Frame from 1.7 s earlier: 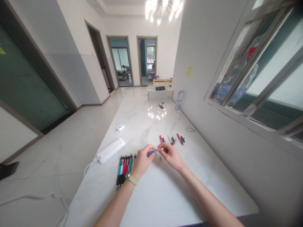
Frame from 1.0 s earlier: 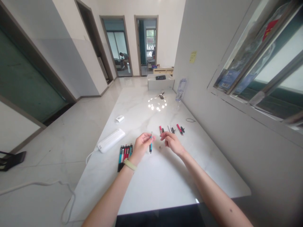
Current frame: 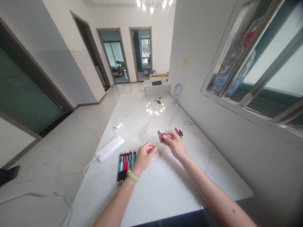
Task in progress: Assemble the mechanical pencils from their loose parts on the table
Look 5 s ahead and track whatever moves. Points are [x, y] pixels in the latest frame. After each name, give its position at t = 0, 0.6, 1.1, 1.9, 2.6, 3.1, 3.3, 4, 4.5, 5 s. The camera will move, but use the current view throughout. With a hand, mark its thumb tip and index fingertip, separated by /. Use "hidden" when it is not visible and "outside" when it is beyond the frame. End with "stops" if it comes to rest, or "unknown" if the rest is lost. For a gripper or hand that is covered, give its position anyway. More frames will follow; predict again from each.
teal mechanical pencil: [153, 149] [153, 151] [154, 156] stops
black pencil grip: [162, 140] [159, 145] stops
right hand: [164, 135]/[165, 135] [160, 140]/[162, 139] [158, 142]/[159, 139] [158, 142]/[157, 140] [158, 141]/[157, 142] [157, 143]/[157, 145] [157, 143]/[157, 145] [157, 143]/[158, 145] [158, 142]/[155, 142] [157, 143]/[158, 144]

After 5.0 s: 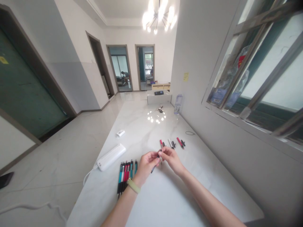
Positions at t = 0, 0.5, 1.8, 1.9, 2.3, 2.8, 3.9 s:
teal mechanical pencil: [155, 165] [154, 165] [160, 164] [160, 164] [160, 162] [159, 162] [156, 155]
left hand: [161, 157]/[161, 153] [160, 156]/[160, 154] [162, 160]/[165, 164] [163, 161]/[164, 165] [162, 161]/[162, 167] [161, 160]/[161, 165] [157, 157]/[160, 152]
right hand: [160, 152]/[160, 154] [161, 151]/[160, 154] [162, 151]/[159, 152] [162, 151]/[159, 152] [161, 151]/[160, 152] [162, 149]/[159, 150] [165, 147]/[165, 143]

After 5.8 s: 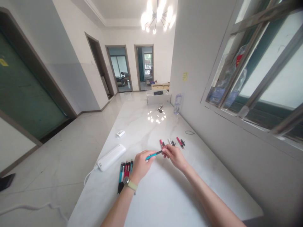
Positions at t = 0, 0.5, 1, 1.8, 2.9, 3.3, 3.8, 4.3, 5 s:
teal mechanical pencil: [152, 156] [151, 153] [145, 152] [144, 153] [146, 152] [144, 153] [150, 159] [156, 161] [136, 175]
black pencil grip: [159, 153] [158, 152] [151, 156] [150, 157] [151, 157] [149, 159] [153, 172] [148, 176] [141, 182]
left hand: [154, 157]/[158, 153] [152, 155]/[152, 151] [141, 146]/[135, 144] [139, 146]/[135, 145] [139, 146]/[136, 144] [139, 146]/[136, 143] [148, 151]/[147, 148] [138, 146]/[137, 142] [127, 144]/[127, 142]
right hand: [163, 148]/[164, 153] [162, 151]/[164, 159] [156, 158]/[157, 164] [154, 160]/[156, 165] [153, 159]/[154, 167] [152, 162]/[155, 170] [150, 163]/[152, 170] [155, 156]/[153, 161] [139, 169]/[145, 181]

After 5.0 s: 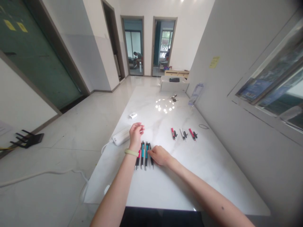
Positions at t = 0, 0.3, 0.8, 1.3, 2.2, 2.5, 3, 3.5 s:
black pencil grip: [152, 162] [151, 162] [152, 161] [147, 161] [144, 163] [144, 162] [144, 162] hidden
left hand: [142, 126]/[141, 124] [143, 144]/[146, 139] [144, 149]/[143, 141] [141, 148]/[142, 141] [143, 147]/[144, 142] [140, 144]/[142, 140] [140, 144]/[142, 142] [167, 140]/[170, 138]
right hand: [150, 151]/[155, 162] [149, 150]/[152, 158] [150, 150]/[154, 163] [143, 149]/[148, 156] [148, 152]/[149, 157] [173, 130]/[175, 129] [172, 134]/[172, 134] [169, 146]/[169, 146]

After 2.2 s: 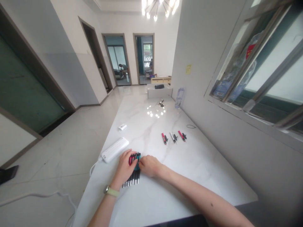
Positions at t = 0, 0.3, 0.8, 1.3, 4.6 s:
red mechanical pencil barrel: [163, 137] hidden hidden hidden [149, 148]
left hand: [135, 159]/[136, 153] [132, 156]/[133, 151] [132, 155]/[134, 153] [157, 147]/[160, 144] [155, 146]/[154, 143]
right hand: [141, 162]/[143, 168] [163, 135]/[165, 134] [163, 139]/[163, 140] [162, 152]/[161, 152] [160, 154]/[160, 153]

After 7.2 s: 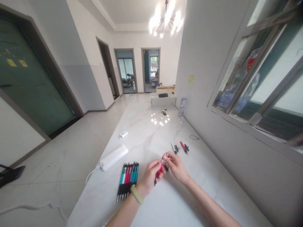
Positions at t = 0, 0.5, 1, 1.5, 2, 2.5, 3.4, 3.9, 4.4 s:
red mechanical pencil barrel: [160, 171] [159, 169] [160, 170] [153, 163] [153, 163] [153, 164] [156, 167] stops
thin white inner tube: [163, 161] [163, 161] [163, 159] [156, 153] [160, 156] [160, 158] [164, 161] stops
left hand: [162, 162]/[164, 167] [162, 162]/[164, 167] [163, 162]/[164, 165] [155, 156]/[156, 159] [158, 158]/[159, 163] [159, 159]/[160, 164] [162, 164]/[164, 167] stops
right hand: [164, 156]/[165, 161] [164, 156]/[165, 163] [162, 157]/[164, 163] [169, 161]/[169, 164] [169, 162]/[166, 163] [169, 162]/[166, 162] [169, 155]/[169, 155] stops

